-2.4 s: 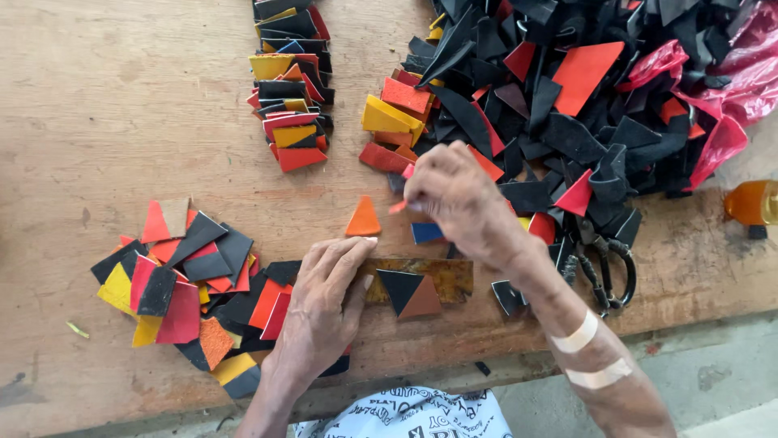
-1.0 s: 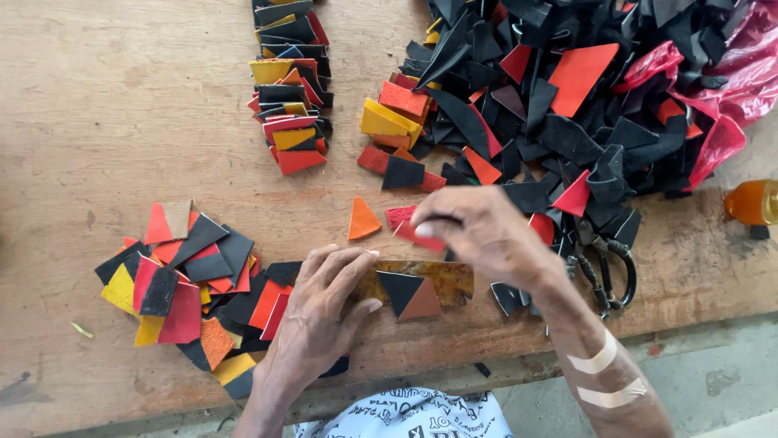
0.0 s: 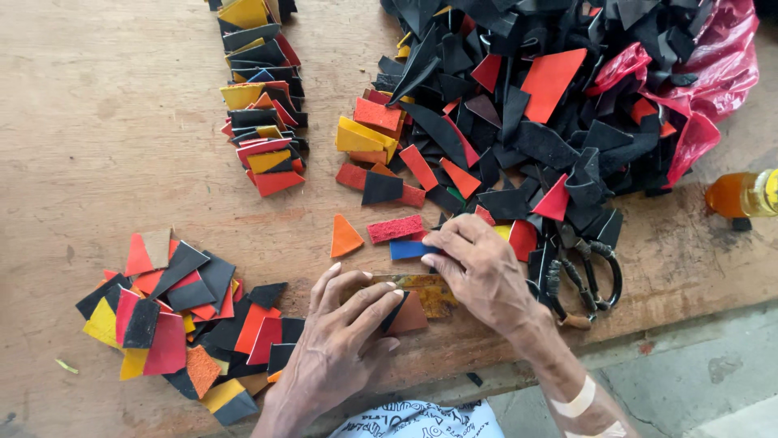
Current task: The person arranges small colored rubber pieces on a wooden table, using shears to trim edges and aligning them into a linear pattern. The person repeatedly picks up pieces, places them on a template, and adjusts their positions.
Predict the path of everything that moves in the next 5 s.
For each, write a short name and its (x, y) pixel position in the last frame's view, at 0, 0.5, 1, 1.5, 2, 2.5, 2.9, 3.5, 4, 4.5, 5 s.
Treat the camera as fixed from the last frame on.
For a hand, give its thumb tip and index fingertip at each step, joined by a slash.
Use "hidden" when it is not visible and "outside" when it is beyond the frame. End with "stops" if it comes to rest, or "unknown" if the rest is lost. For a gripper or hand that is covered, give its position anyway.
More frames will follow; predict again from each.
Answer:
yellow-brown rectangular template: (419, 292) (422, 291) (418, 289) (424, 290) (432, 294) (433, 294) (418, 297) (400, 300) stops
long red-orange rubber strip: (381, 186) (386, 186) (412, 225) (417, 217) stops
pink-red trapezoid rubber piece: (552, 200) (552, 200) (552, 200) (552, 200) (560, 197) (554, 177) stops
left hand: (391, 347)/(398, 294) (395, 345)/(398, 296) (397, 341)/(387, 289) (397, 334)/(389, 287) (401, 326)/(395, 284) (399, 328)/(396, 285) (368, 310)/(361, 268) (365, 326)/(361, 272) stops
right hand: (424, 260)/(425, 241) (411, 207)/(417, 187) (448, 234)/(460, 222) (501, 217)/(501, 204) (544, 258)/(547, 220) (482, 250)/(485, 210) (487, 238)/(492, 218) (434, 281)/(434, 267) (425, 270)/(420, 246) (423, 272)/(419, 246) (424, 319)/(421, 253)

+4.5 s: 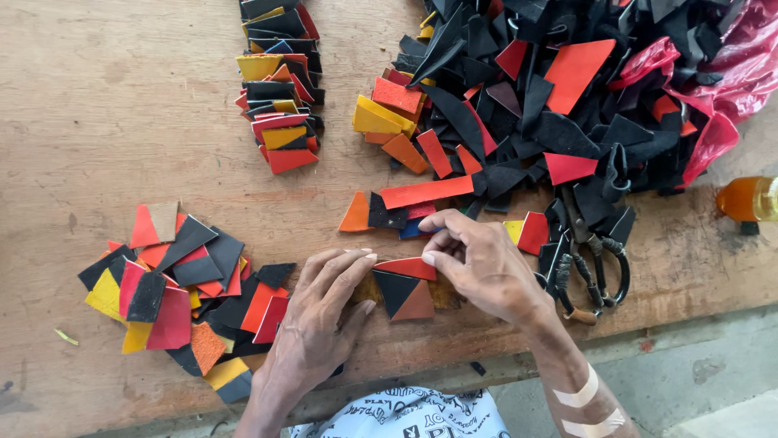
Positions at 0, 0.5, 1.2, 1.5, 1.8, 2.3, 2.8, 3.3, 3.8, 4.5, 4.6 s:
yellow-brown rectangular template: (407, 286) (404, 285) (369, 290) (372, 290) (371, 287) (385, 285) (400, 282) (417, 280) (387, 289) stops
black and brown rubber piece: (405, 294) (405, 294) (403, 296) (403, 289) (405, 290) (407, 291) (408, 290) (407, 289) (395, 287) (340, 242) (333, 232)
red triangular rubber piece: (410, 268) (407, 267) (410, 270) (411, 264) (412, 264) (413, 264) (415, 264) (417, 264) (410, 265) (390, 275) (368, 268)
left hand: (370, 307)/(371, 254) (369, 309)/(370, 250) (375, 310)/(377, 266) (378, 310)/(377, 270) (375, 306)/(373, 262) (379, 281)/(381, 254) (381, 276)/(383, 253) (354, 269)/(347, 242) (408, 307)/(375, 255) (326, 254)/(326, 218) (313, 239)/(320, 203)
right hand: (431, 256)/(428, 230) (431, 303)/(432, 236) (416, 332)/(419, 288) (411, 325)/(418, 283) (413, 326)/(420, 283) (413, 327)/(420, 283) (413, 327)/(425, 281) (444, 298)/(456, 247) (414, 277)/(422, 256) (422, 269)/(408, 255) (399, 262)/(387, 250)

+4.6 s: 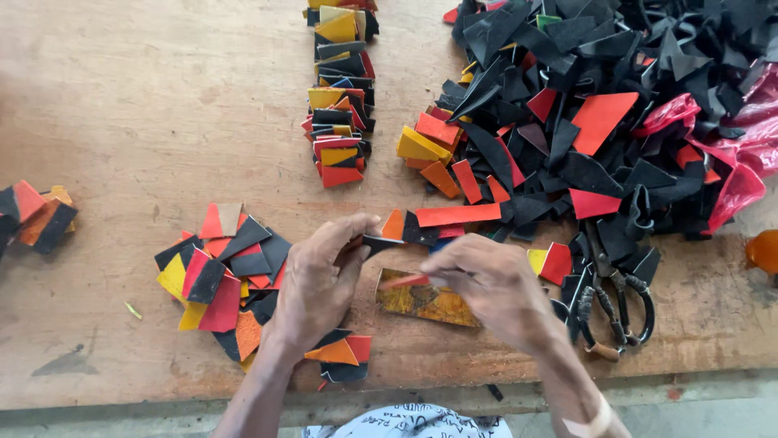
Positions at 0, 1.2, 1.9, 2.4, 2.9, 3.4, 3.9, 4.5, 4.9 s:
black and brown rubber piece: (382, 245) (333, 157) (325, 138) (340, 140) stops
red triangular rubber piece: (406, 281) (335, 145) (332, 157) (348, 160) stops
orange triangular rubber piece with black edging piece: (333, 353) (333, 353) (333, 353) (333, 353) (333, 353) (331, 354) (422, 320) (440, 320) (441, 322)
small black rubber piece: (324, 340) (324, 340) (324, 340) (324, 340) (324, 340) (331, 336) (414, 304) (429, 305) (429, 309)
left hand: (362, 250)/(372, 220) (313, 213)/(319, 163) (303, 203)/(313, 171) (300, 284)/(308, 260) (321, 307)/(323, 291) (324, 295)/(331, 281) (374, 329)/(398, 261) (393, 327)/(406, 267) (395, 325)/(407, 267)
right hand: (433, 278)/(424, 266) (347, 184)/(315, 151) (337, 161)/(319, 125) (327, 286)/(320, 261) (428, 223)/(436, 189) (345, 350)/(343, 320) (431, 306)/(426, 293) (438, 341)/(445, 296) (436, 343)/(451, 301)

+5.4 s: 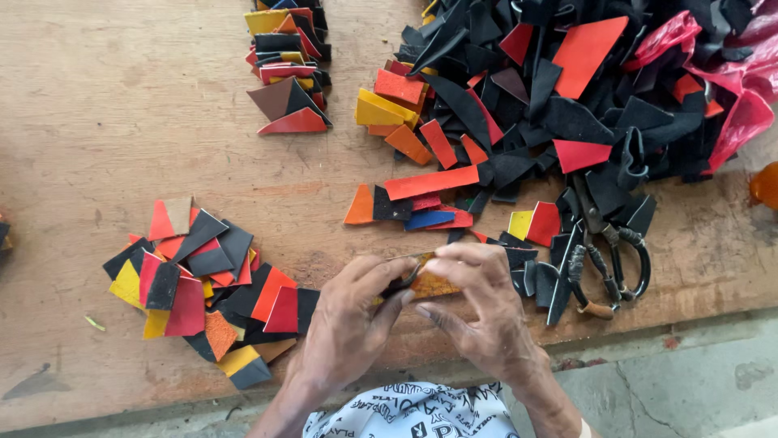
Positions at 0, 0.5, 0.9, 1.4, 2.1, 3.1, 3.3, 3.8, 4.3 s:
yellow-brown rectangular template: (425, 277) (425, 277) (410, 267) (402, 271) (407, 269) (408, 270) (408, 271) (433, 268) (433, 268)
orange triangular rubber piece with black edging piece: (413, 276) (410, 272) (406, 278) (400, 283) (402, 285) (402, 284) (402, 286) (410, 285) (421, 302)
small black rubber piece: (399, 285) (417, 294) (415, 295) (412, 297) (415, 297) (416, 296) (416, 298) (416, 305) (401, 290)
left hand: (408, 301)/(410, 264) (402, 291)/(395, 276) (374, 309)/(373, 259) (367, 304)/(373, 260) (365, 300)/(376, 262) (374, 294)/(378, 262) (375, 293)/(377, 261) (413, 305)/(406, 284) (406, 300)/(406, 260)
right hand: (417, 318)/(433, 265) (433, 289)/(426, 266) (421, 313)/(423, 261) (424, 318)/(416, 271) (426, 318)/(421, 268) (425, 319)/(423, 274) (425, 320)/(424, 274) (415, 332)/(436, 286) (432, 307)/(430, 290)

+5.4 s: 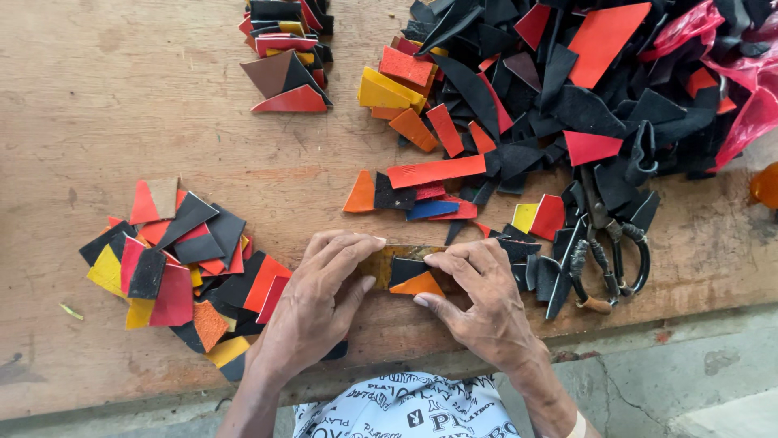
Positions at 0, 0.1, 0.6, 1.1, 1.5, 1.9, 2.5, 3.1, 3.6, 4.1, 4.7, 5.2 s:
crimson rubber strip: (429, 191) (429, 191) (429, 191) (429, 191) (429, 191) (429, 191) (441, 193) (412, 250) (413, 251) (412, 253) (416, 252) (417, 251)
long red-orange rubber strip: (436, 170) (436, 170) (436, 170) (436, 170) (436, 170) (439, 133) stops
left hand: (369, 284)/(379, 241) (369, 281)/(379, 243) (393, 289)/(388, 239) (389, 333)/(405, 283) (375, 336)/(406, 283) (373, 337)/(404, 285) (372, 339)/(403, 285) (375, 336)/(403, 283) (390, 332)/(402, 285) (410, 303)/(377, 273) (404, 308)/(378, 268) (404, 304)/(380, 269)
right hand: (416, 304)/(428, 258) (416, 304)/(427, 259) (439, 313)/(447, 252) (545, 220)/(544, 199) (476, 228)/(466, 219) (435, 199)/(424, 150) (451, 198)/(442, 180) (421, 248)/(419, 234) (433, 240)/(422, 230) (419, 247)/(414, 225) (436, 238)/(431, 219) (422, 259)/(420, 226)

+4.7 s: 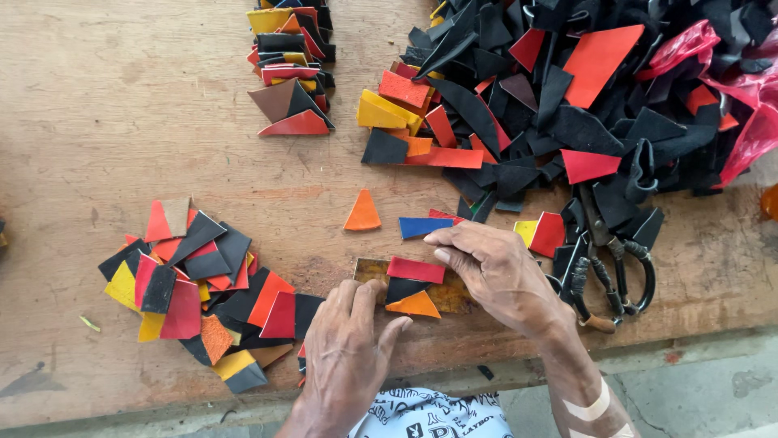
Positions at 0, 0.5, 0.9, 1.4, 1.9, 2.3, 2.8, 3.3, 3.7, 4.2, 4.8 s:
yellow-brown rectangular template: (413, 283) (411, 284) (412, 281) (426, 307) (426, 307) (426, 307) (426, 307) (426, 307) (426, 307) (426, 307) (415, 291)
orange triangular rubber piece with black edging piece: (415, 305) (415, 305) (414, 305) (413, 298) (398, 302) (384, 300) (435, 187) stops
small black rubber piece: (404, 288) (404, 288) (403, 289) (399, 277) (416, 293) (399, 303) (481, 204) hidden hidden hidden hidden
crimson rubber strip: (416, 270) (416, 269) (427, 244) (410, 250) (410, 250) (410, 250) (410, 250) (418, 243) (403, 240) (430, 241) (430, 241)
red and black rubber piece: (305, 355) (305, 355) (305, 355) (305, 355) (305, 355) (305, 355) (305, 355) (319, 350) (317, 324) (396, 268) (415, 303)
left hand: (404, 326)/(380, 285) (405, 321)/(382, 286) (404, 318)/(381, 282) (398, 310)/(378, 269) (398, 294)/(395, 284) (381, 262)/(394, 276) (401, 208)/(385, 159) (329, 337)/(320, 310) (335, 331)/(323, 301) (366, 274)/(364, 247) (380, 296)/(380, 260)
right hand: (436, 256)/(431, 238) (422, 276)/(421, 245) (433, 250)/(429, 225) (410, 279)/(404, 260) (406, 287)/(406, 275) (392, 283)/(398, 273) (498, 195)/(496, 180) (418, 244)/(419, 231) (407, 266)/(409, 253) (435, 266)/(432, 258) (429, 271)/(435, 268)

